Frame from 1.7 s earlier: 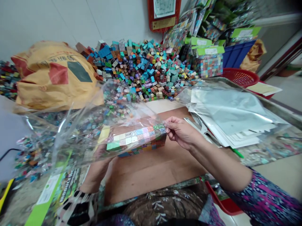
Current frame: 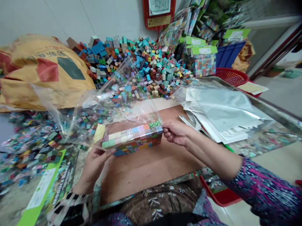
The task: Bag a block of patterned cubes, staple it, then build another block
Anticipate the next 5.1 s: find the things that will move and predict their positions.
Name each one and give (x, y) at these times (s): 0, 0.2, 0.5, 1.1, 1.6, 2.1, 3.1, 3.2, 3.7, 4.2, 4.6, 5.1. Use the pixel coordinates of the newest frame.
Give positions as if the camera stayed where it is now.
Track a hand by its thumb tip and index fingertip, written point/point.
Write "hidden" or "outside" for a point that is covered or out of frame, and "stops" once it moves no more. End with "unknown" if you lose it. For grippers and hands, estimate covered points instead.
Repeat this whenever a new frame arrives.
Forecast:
clear plastic bag: (104, 112) (102, 111) (100, 108) (99, 106) (99, 108) (99, 106) (98, 103) stops

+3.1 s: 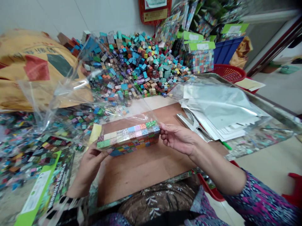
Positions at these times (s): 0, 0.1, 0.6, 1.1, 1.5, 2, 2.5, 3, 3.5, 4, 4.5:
left hand: (112, 148)/(108, 140) (112, 148)/(109, 140) (113, 148)/(109, 141) (114, 148)/(110, 140) (114, 148)/(110, 139) (115, 147)/(109, 138) (117, 147)/(108, 137) (122, 143)/(106, 137) (124, 158)/(102, 159) (154, 149)/(159, 136) (153, 149)/(160, 132)
right hand: (158, 125)/(161, 127) (157, 126)/(161, 127) (158, 132)/(164, 131) (159, 133)/(165, 133) (159, 130)/(164, 131) (161, 129)/(163, 132) stops

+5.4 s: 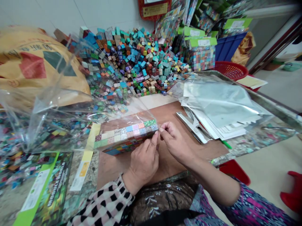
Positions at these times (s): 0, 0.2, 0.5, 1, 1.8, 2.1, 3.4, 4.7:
clear plastic bag: (81, 107) (81, 108) (83, 111) (84, 115) (87, 120) (89, 120) (116, 127) (104, 136)
left hand: (154, 148)/(159, 131) (153, 148)/(159, 131) (153, 149)/(159, 131) (152, 148)/(157, 133) (151, 147)/(156, 134) (151, 147)/(155, 134) (100, 158)/(99, 159) (102, 151)/(98, 139)
right hand: (161, 128)/(162, 132) (160, 128)/(161, 132) (160, 128)/(161, 132) (160, 129)/(161, 132) (160, 129)/(161, 132) (160, 129)/(162, 133) (156, 127)/(156, 126) unknown

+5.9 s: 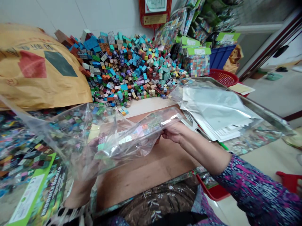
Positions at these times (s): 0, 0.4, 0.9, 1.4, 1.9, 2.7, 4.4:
clear plastic bag: hidden (116, 127) (124, 119) (131, 122) (133, 119) (134, 120) (129, 122)

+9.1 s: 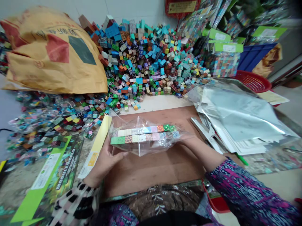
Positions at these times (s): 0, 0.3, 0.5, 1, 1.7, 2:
clear plastic bag: (144, 135) (142, 131) (142, 131) (143, 127) stops
left hand: (126, 151)/(118, 131) (130, 141)/(121, 128) (129, 142)/(121, 127) (126, 141)/(117, 125) (125, 136)/(116, 126) (123, 138)/(116, 125)
right hand: (159, 134)/(158, 131) (166, 131)/(162, 129) (173, 142)/(168, 123) (162, 137)/(161, 122) (160, 141)/(157, 128) (161, 144)/(155, 127)

